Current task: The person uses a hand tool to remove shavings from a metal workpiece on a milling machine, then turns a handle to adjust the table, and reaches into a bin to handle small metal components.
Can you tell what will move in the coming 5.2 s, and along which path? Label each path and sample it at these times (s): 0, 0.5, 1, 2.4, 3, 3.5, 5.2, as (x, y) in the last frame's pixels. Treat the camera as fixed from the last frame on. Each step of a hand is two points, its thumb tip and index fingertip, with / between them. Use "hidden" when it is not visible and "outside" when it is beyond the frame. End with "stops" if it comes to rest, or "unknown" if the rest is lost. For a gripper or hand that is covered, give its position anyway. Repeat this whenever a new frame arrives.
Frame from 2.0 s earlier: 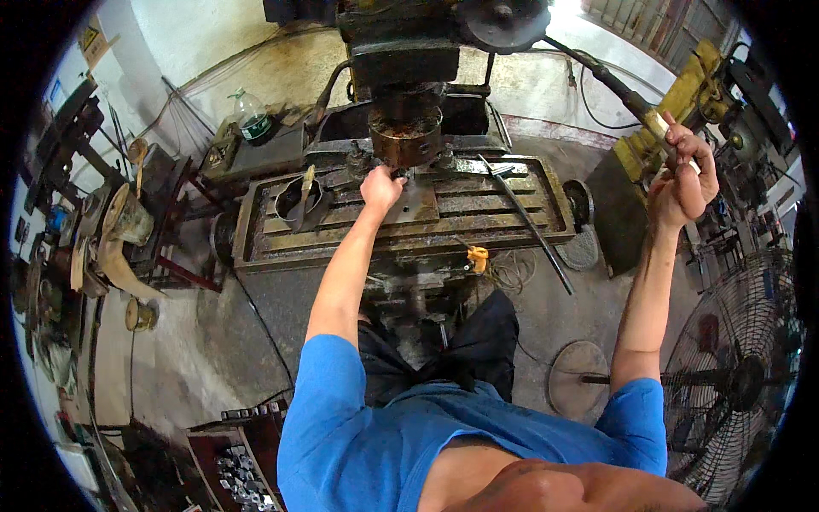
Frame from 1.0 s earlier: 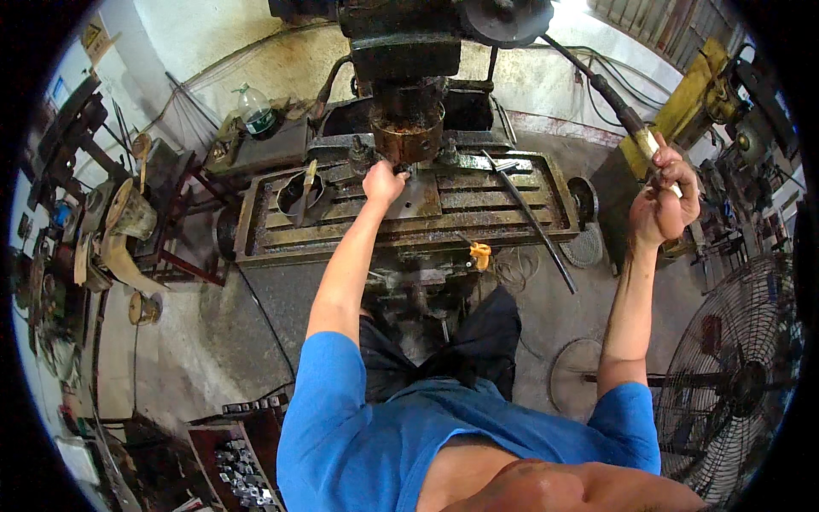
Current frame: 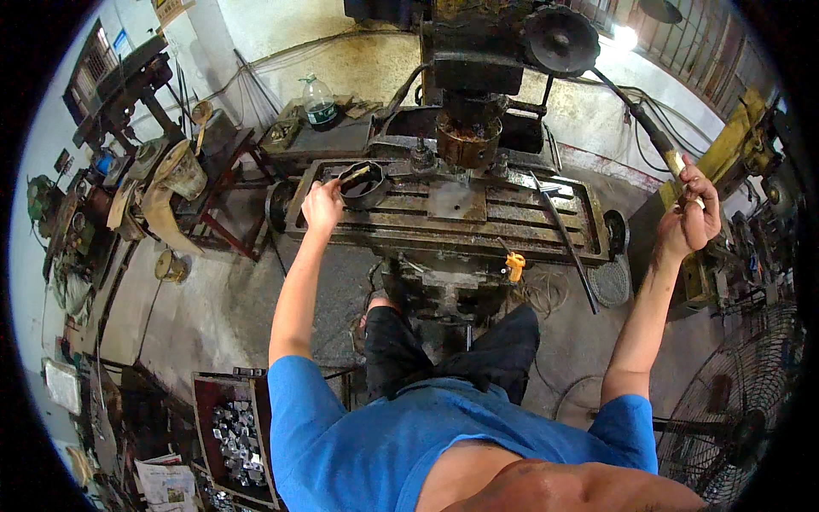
long feed lever with black and cream grip: (651, 129) (650, 128) (651, 129) (646, 144) (632, 143) (620, 135) hidden
small wooden-handled oil brush: (351, 177) (344, 183) (310, 198) (442, 182) (371, 172) stops
left hand: (336, 189)/(338, 182) (332, 192)/(337, 184) (307, 206)/(311, 198) (434, 186)/(432, 183) (360, 192)/(359, 182) (359, 208)/(343, 193) (227, 402)/(213, 395)
right hand: (689, 204)/(691, 181) (689, 203)/(689, 180) (689, 203)/(688, 179) (674, 222)/(673, 208) (660, 229)/(659, 221) (655, 224)/(654, 212) unknown

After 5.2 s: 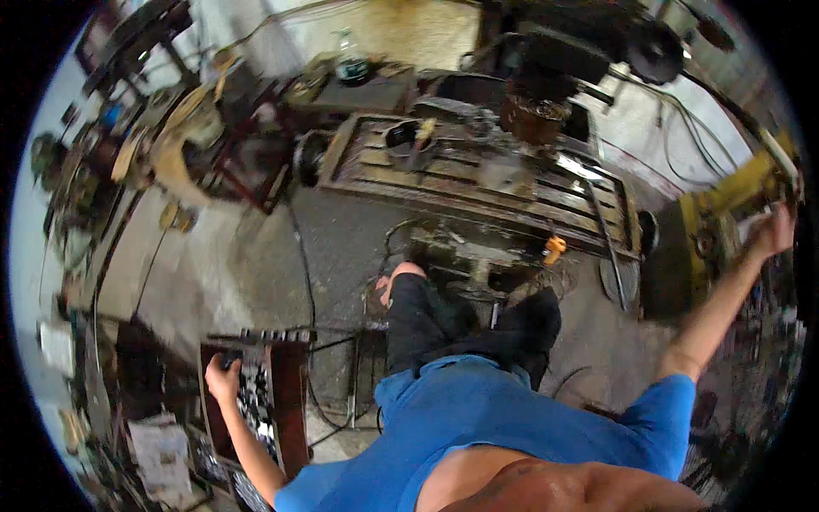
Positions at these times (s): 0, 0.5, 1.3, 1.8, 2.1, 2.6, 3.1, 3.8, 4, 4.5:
long feed lever with black and cream grip: hidden (748, 109) (748, 109) (748, 109) (748, 109) (748, 109) (748, 109) (750, 127) (725, 157) (726, 156)
orange air blow gun: (554, 247) (550, 248) (535, 181) (548, 271) (625, 228) (553, 253) stops
small metal workpiece: (229, 360) (274, 262) (331, 241) (485, 198) (513, 171) (511, 163) (517, 158) (512, 152) stops
left hand: (236, 361)/(220, 353) (267, 267)/(270, 255) (335, 238)/(334, 233) (489, 209)/(481, 190) (513, 181)/(504, 167) (508, 173)/(510, 161) (513, 167)/(513, 158) (513, 158)/(498, 152) (510, 159)/(493, 154) (510, 158)/(499, 152)

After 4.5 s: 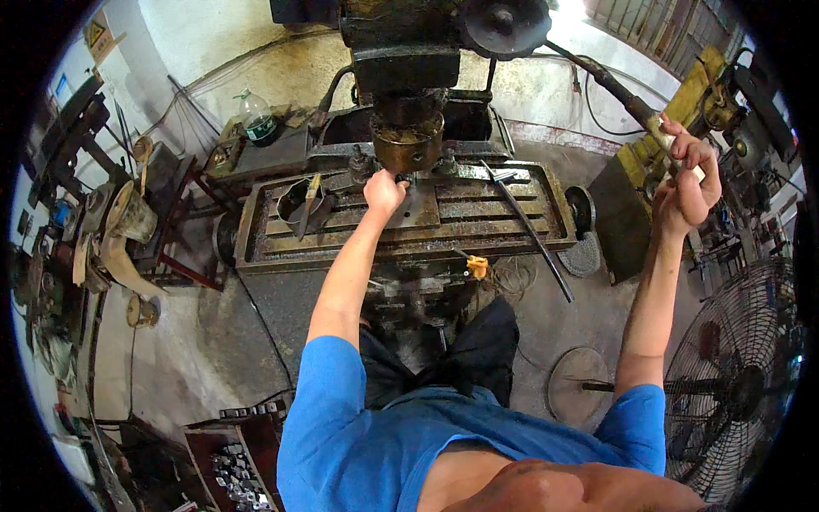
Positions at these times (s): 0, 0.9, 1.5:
left hand: (405, 185)/(394, 182) (284, 310)/(276, 293) (240, 442)/(231, 440)
right hand: (682, 175)/(686, 167) (657, 183)/(653, 156) (648, 188)/(642, 172)

